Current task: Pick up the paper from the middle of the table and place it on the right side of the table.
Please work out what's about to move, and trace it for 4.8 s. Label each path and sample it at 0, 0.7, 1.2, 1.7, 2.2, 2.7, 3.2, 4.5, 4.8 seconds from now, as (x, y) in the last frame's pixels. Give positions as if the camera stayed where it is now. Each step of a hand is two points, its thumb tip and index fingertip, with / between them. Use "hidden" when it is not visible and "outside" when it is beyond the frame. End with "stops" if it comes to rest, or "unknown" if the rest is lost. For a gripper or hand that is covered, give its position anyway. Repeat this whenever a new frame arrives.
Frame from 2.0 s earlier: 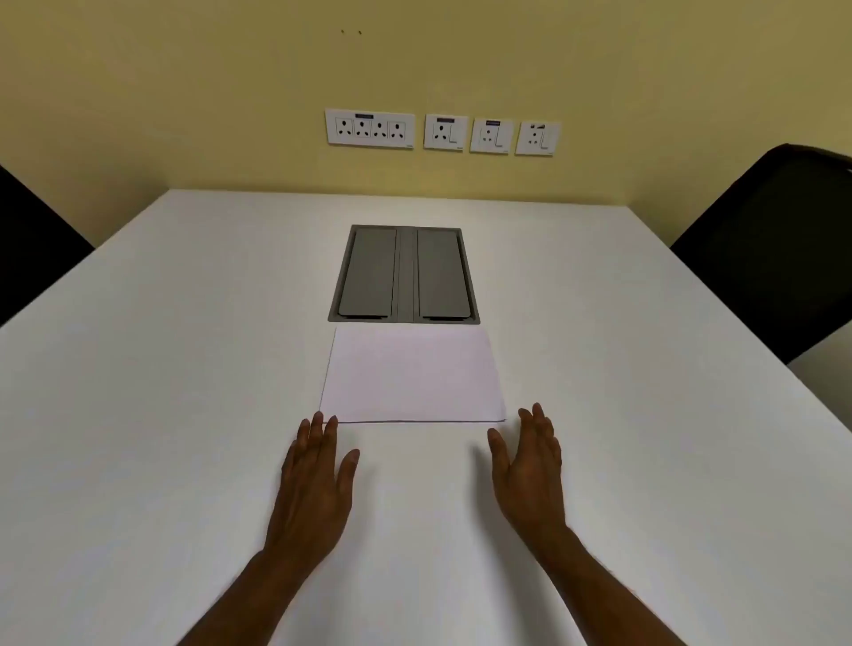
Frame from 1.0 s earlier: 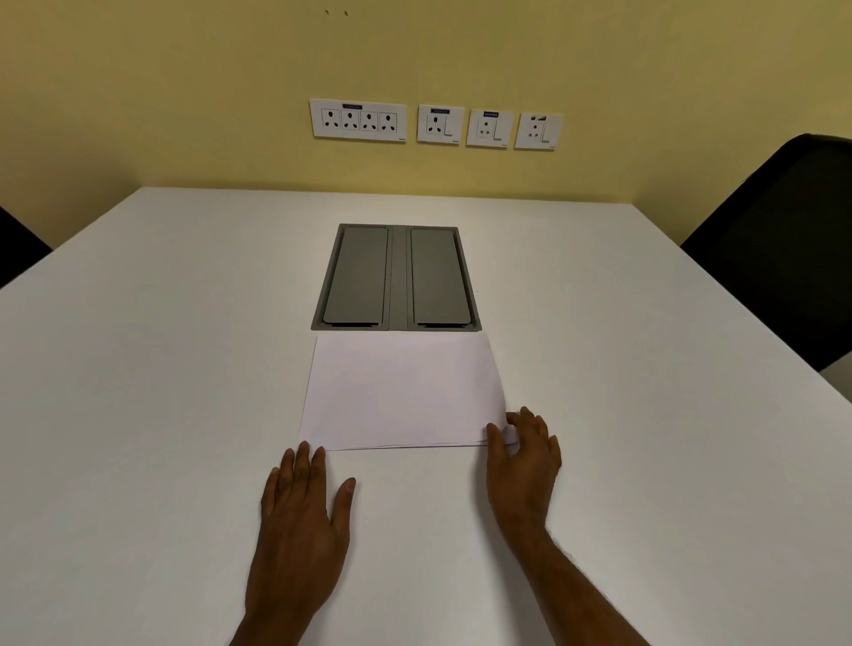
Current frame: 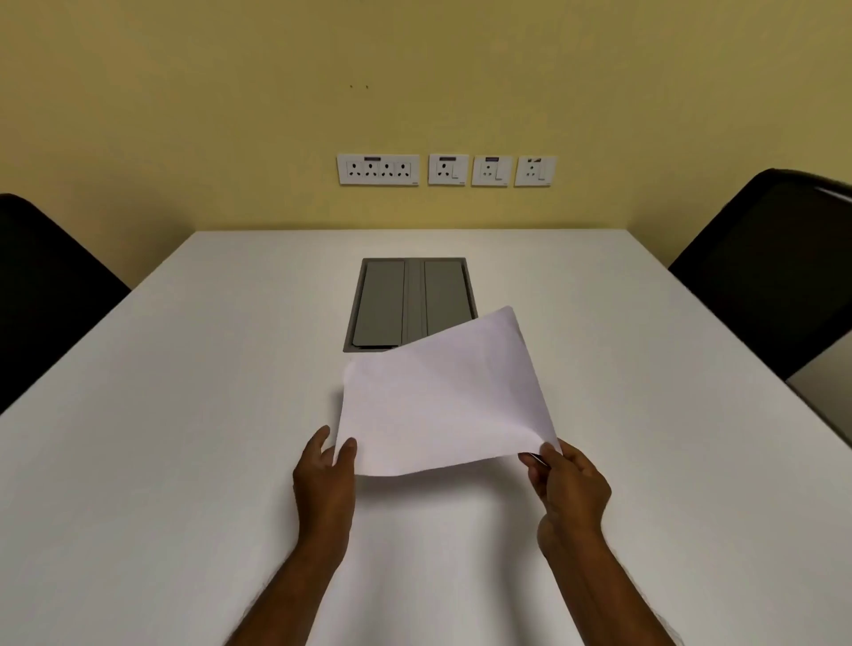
white paper sheet: (443, 397) (764, 641) hidden hidden hidden hidden hidden outside outside
left hand: (353, 441)/(331, 426) outside/(360, 642) unknown
right hand: (545, 451)/(549, 441) outside unknown

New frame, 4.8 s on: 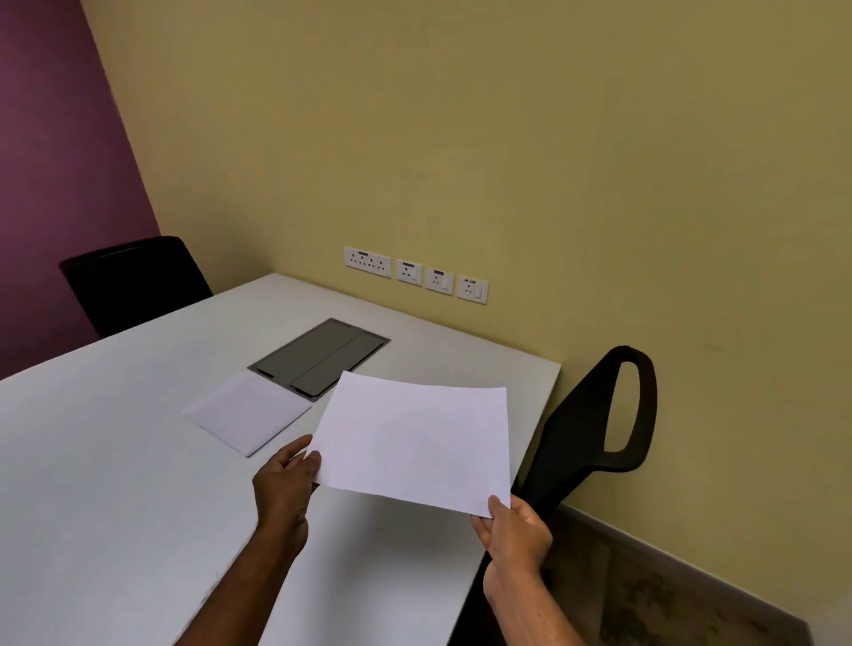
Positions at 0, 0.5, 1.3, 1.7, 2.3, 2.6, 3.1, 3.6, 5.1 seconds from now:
white paper sheet: (418, 441) (442, 419) (452, 433) stops
left hand: (318, 457)/(312, 439) (378, 412)/(375, 401) (398, 427)/(400, 417) (396, 431)/(409, 420) (412, 410)/(411, 392) (403, 393)/(399, 369) (313, 423)/(295, 377) outside unknown
right hand: (491, 503)/(494, 493) (487, 458)/(489, 451) (483, 464)/(502, 459) (480, 485)/(488, 464) (473, 433)/(480, 446) (457, 405)/(469, 400) (403, 418)/(425, 381) outside/(90, 469) unknown

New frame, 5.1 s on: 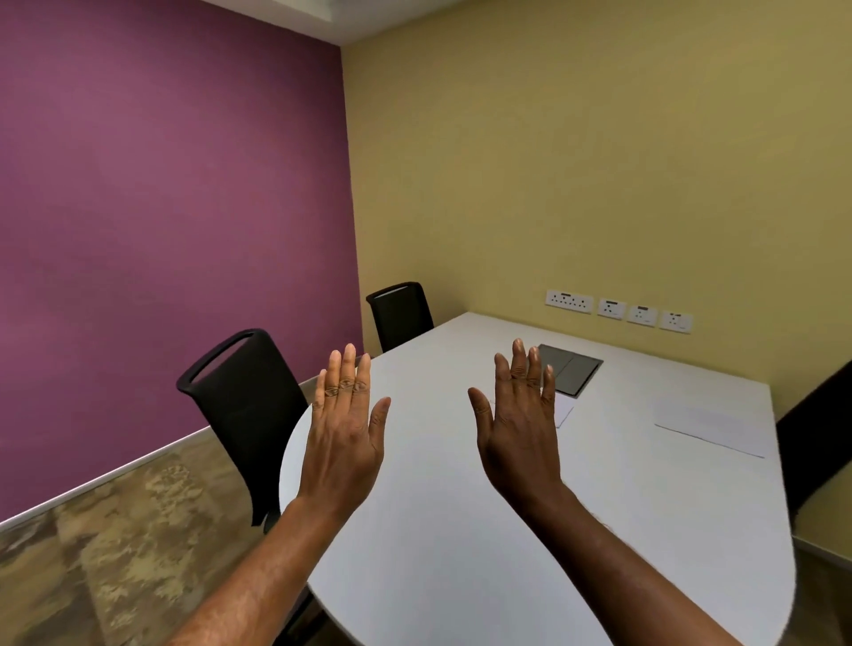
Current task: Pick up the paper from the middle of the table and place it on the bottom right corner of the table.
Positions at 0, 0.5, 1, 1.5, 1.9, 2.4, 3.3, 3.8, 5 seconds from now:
white paper sheet: (563, 408) (563, 408) (563, 408) (563, 408) (563, 408) (563, 408) (563, 408) (563, 408) (532, 409)
left hand: (381, 401)/(359, 357) (383, 352)/(373, 320) (410, 317)/(406, 293) (420, 313)/(422, 294) (449, 330)/(451, 314) (465, 362)/(469, 352) (481, 403)/(479, 393) (482, 400)/(483, 392) (484, 395)/(483, 387)
right hand: (480, 392)/(506, 355) (455, 352)/(480, 331) (457, 339)/(481, 324) (458, 335)/(480, 322) (486, 349)/(506, 339) (501, 375)/(519, 369) (538, 421)/(560, 428) (544, 422)/(560, 428) (545, 424)/(559, 427)

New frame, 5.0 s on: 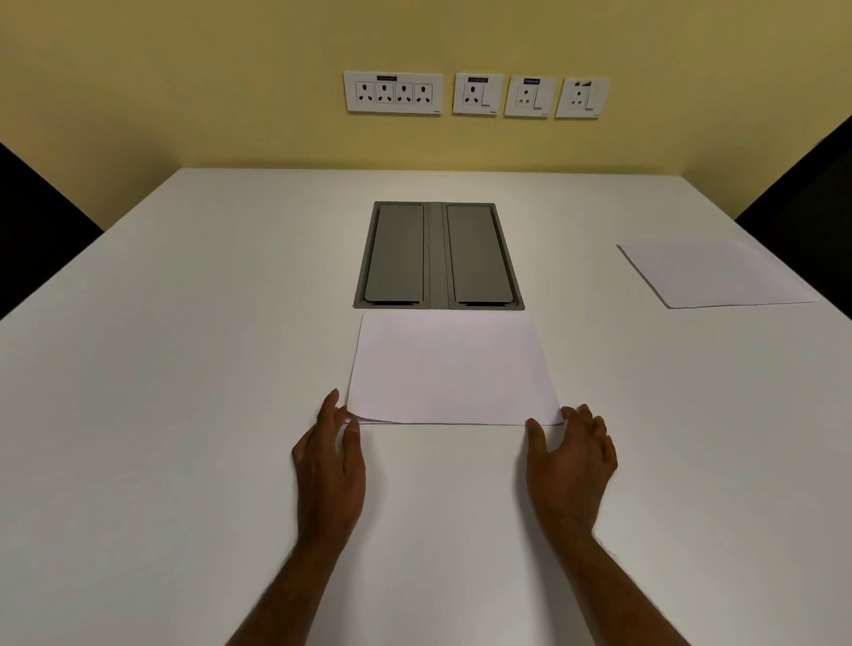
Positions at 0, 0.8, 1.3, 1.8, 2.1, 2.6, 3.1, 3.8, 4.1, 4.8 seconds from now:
white paper sheet: (450, 366) (442, 409) (435, 470) (453, 520) (519, 605) outside hidden outside outside outside
left hand: (351, 427)/(335, 396) (331, 438)/(321, 419) (303, 498)/(299, 491) (279, 574)/(277, 558) (274, 623)/(273, 579) outside unknown
right hand: (537, 427)/(566, 416) (547, 427)/(576, 416) (531, 511)/(560, 511) (603, 591)/(585, 597) outside unknown

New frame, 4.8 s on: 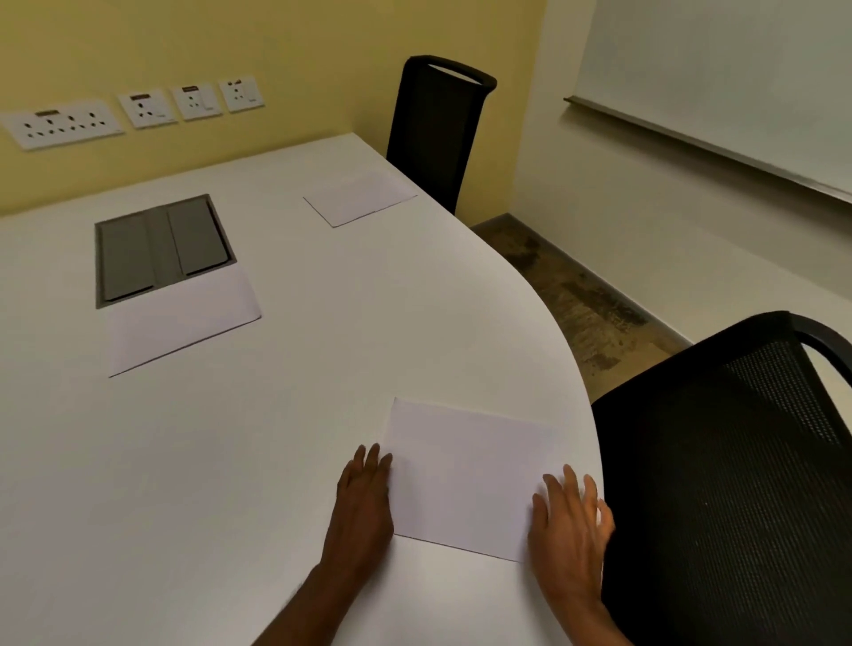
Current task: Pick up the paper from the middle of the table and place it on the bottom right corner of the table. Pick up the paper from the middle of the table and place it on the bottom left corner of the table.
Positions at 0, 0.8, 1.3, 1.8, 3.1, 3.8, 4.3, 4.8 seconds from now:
left hand: (371, 483)/(381, 443) outside outside outside (107, 365)/(89, 365) (109, 366)/(103, 362) (109, 366)/(101, 363) (90, 359)/(92, 356)
right hand: (545, 499)/(550, 490) (243, 312)/(280, 265) outside outside (241, 324)/(256, 308) stops

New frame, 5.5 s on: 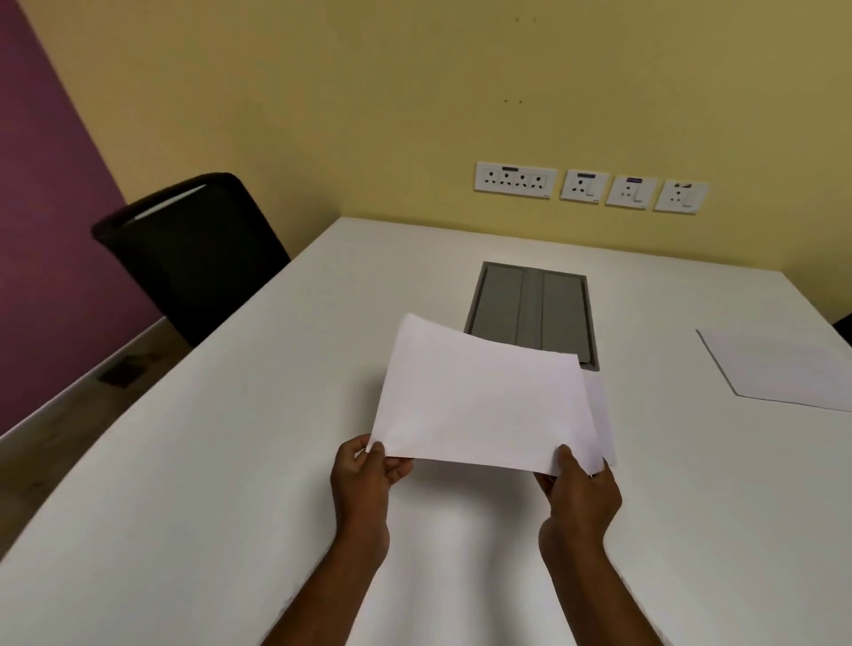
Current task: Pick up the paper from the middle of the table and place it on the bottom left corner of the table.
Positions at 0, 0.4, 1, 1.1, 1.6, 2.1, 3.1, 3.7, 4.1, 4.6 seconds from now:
white paper sheet: (482, 402) (378, 482) outside outside outside outside outside outside hidden hidden
left hand: (379, 446)/(377, 436) (217, 576)/(214, 549) outside outside outside outside outside (62, 642)/(61, 540) (409, 476)/(356, 314) (788, 345)/(733, 157)
right hand: (560, 448)/(581, 435) (458, 533)/(483, 507) outside/(302, 626) outside/(278, 641) outside outside outside outside/(230, 560) (649, 520)/(662, 362) outside

